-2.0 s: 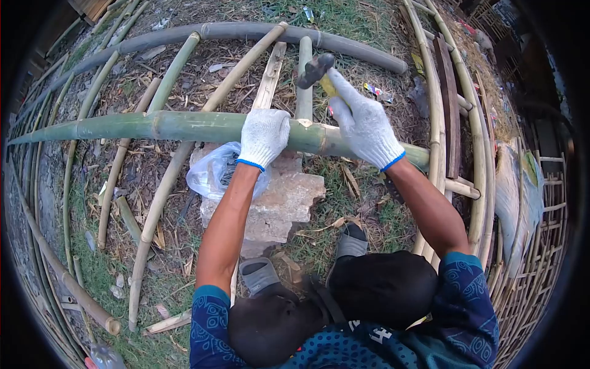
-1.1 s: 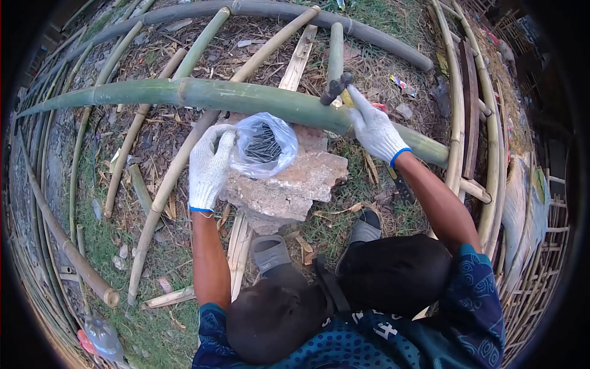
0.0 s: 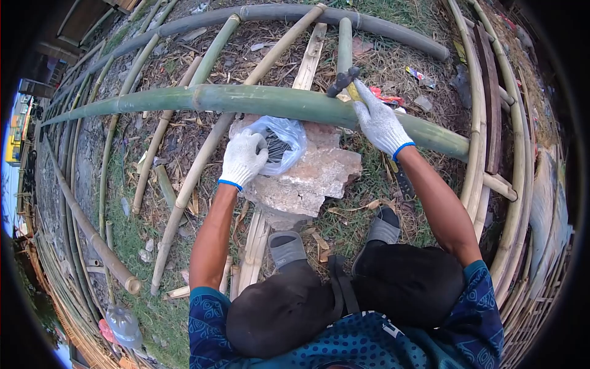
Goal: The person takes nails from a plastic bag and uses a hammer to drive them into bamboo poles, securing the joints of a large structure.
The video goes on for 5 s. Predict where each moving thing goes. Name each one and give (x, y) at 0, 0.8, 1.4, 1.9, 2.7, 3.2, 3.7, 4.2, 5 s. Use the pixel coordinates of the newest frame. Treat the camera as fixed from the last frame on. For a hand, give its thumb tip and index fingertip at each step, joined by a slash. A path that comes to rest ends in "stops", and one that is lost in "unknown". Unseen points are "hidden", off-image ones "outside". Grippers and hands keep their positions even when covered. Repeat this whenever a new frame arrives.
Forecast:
hammer with yellow and black handle: (355, 95) (398, 108) (393, 107) (384, 86) (383, 90) (384, 85) (404, 72) (388, 77) (357, 110)
left hand: (261, 150)/(260, 147) (349, 85)/(344, 89) (352, 94)/(348, 93) (351, 98)/(346, 97) (351, 99)/(347, 97) (352, 99)/(349, 95) (270, 115)/(273, 113) (253, 140)/(253, 134) (240, 149)/(237, 135)
right hand: (358, 102)/(359, 79) (388, 107)/(393, 104) (390, 110)/(392, 92) (390, 99)/(386, 70) (390, 101)/(387, 77) (393, 94)/(391, 69) (396, 90)/(393, 65) (394, 88)/(394, 59) (369, 116)/(365, 87)

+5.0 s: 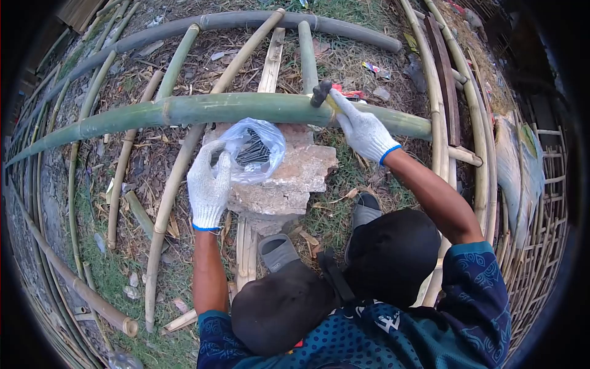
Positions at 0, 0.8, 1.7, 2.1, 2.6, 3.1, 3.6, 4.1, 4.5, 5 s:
hammer with yellow and black handle: (334, 105) (325, 90) (293, 102) (247, 115) (371, 29) (380, 64) (365, 70) (367, 74) (372, 68) (383, 57)
clear plastic bag of nails: (253, 150) (252, 150) (255, 138) (253, 137) (345, 25) (363, 50) (350, 69) (357, 74) (357, 72) (362, 51)
left hand: (226, 156)/(220, 143) (240, 157)/(240, 153) (232, 140)/(215, 129) (229, 126)/(227, 128) (320, 11)/(317, 26) (360, 27)/(354, 23) (354, 65)/(359, 64) (356, 67)/(360, 68) (354, 69)/(353, 71) (365, 52)/(363, 58)
right hand: (345, 110)/(340, 83) (333, 101)/(321, 81) (290, 126)/(297, 110) (264, 128)/(263, 120) (364, 29)/(370, 33) (373, 62)/(379, 67) (359, 69)/(362, 75) (364, 74)/(367, 79) (368, 67)/(371, 73) (371, 54)/(373, 57)

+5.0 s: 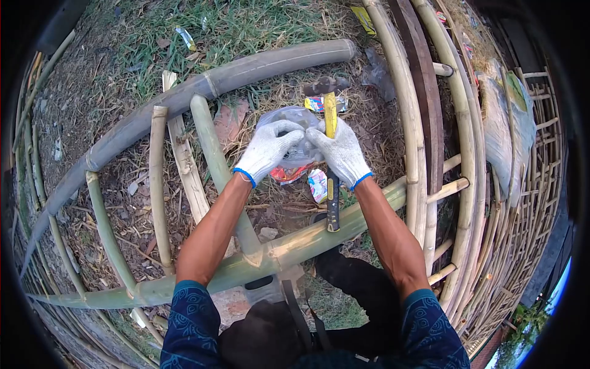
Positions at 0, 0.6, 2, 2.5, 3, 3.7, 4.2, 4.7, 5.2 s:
hammer with yellow and black handle: (331, 129) (236, 100) (201, 86) (187, 71) (203, 89) (193, 71) (203, 73) (212, 85) (341, 134)
left hand: (301, 135)/(300, 134) (189, 85)/(186, 80) (192, 87)/(188, 84) (182, 94)/(183, 85) (180, 94)/(180, 85) (176, 100)/(175, 87) (177, 105)/(177, 95) (178, 105)/(176, 95) (288, 135)/(288, 133)
right hand: (311, 133)/(315, 131) (224, 106)/(239, 104) (213, 98)/(201, 74) (201, 91)/(187, 60) (215, 102)/(203, 80) (205, 94)/(190, 57) (208, 89)/(202, 55) (217, 93)/(203, 68) (335, 139)/(341, 103)

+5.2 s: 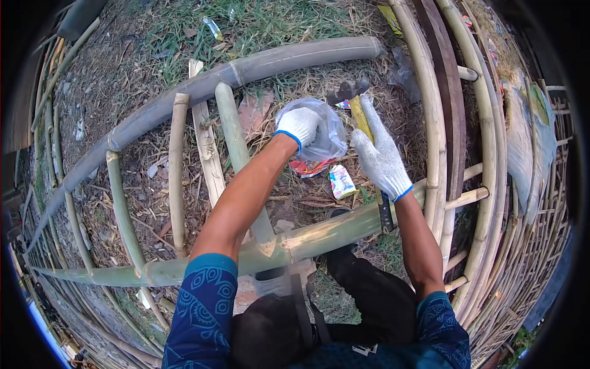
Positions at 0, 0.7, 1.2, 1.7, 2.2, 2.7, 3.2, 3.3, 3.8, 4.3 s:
hammer with yellow and black handle: (364, 129) (368, 131) (268, 92) (238, 84) (223, 81) (220, 84) (231, 80) (212, 82) (225, 83) (215, 80)
left hand: (311, 129)/(312, 127) (312, 116)/(310, 112) (199, 82)/(200, 74) (211, 82)/(208, 77) (211, 81)/(208, 77) (211, 81)/(208, 80) (199, 85)/(196, 78) (195, 87)/(191, 78) stops
right hand: (357, 134)/(365, 97) (358, 135)/(367, 104) (256, 101)/(269, 66) (239, 91)/(235, 66) (237, 99)/(223, 71) (231, 102)/(213, 75) (232, 95)/(223, 67) (233, 101)/(212, 78) (225, 92)/(217, 63) (221, 90)/(210, 66)

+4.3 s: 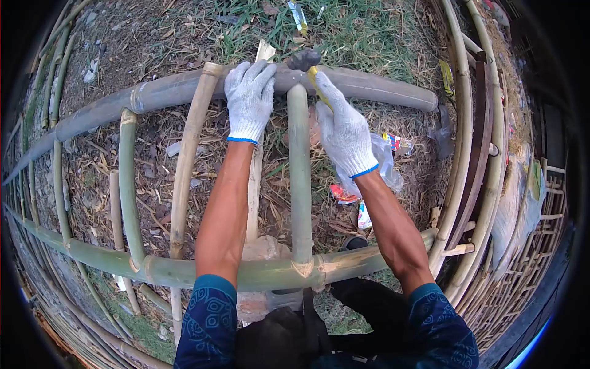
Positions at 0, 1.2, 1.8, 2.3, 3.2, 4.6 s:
hammer with yellow and black handle: (319, 88) (426, 200) (421, 190) (403, 162) (356, 129) (351, 110)
left hand: (271, 79)/(273, 67) (362, 157)/(361, 154) (370, 151)/(369, 147) (345, 117)/(341, 111) (311, 84)/(310, 77) (300, 88)/(299, 67)
right hand: (320, 102)/(321, 70) (422, 206)/(434, 182) (415, 200)/(424, 176) (399, 170)/(406, 138) (345, 135)/(364, 105) (336, 119)/(349, 90)

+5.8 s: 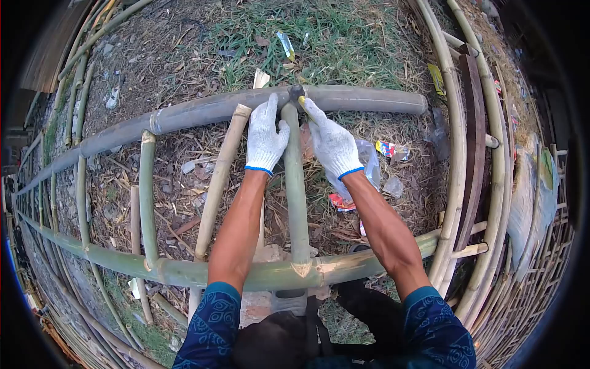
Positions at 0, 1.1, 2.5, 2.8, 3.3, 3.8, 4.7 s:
hammer with yellow and black handle: (303, 103) (425, 198) hidden hidden hidden (38, 83) (124, 90)
clear plastic bag of nails: (366, 163) (383, 205) hidden hidden (41, 138) (85, 159) (143, 137)
left hand: (281, 121)/(273, 94) (354, 195)/(356, 188) unknown
right hand: (314, 128)/(308, 100) (417, 213)/(421, 198) unknown

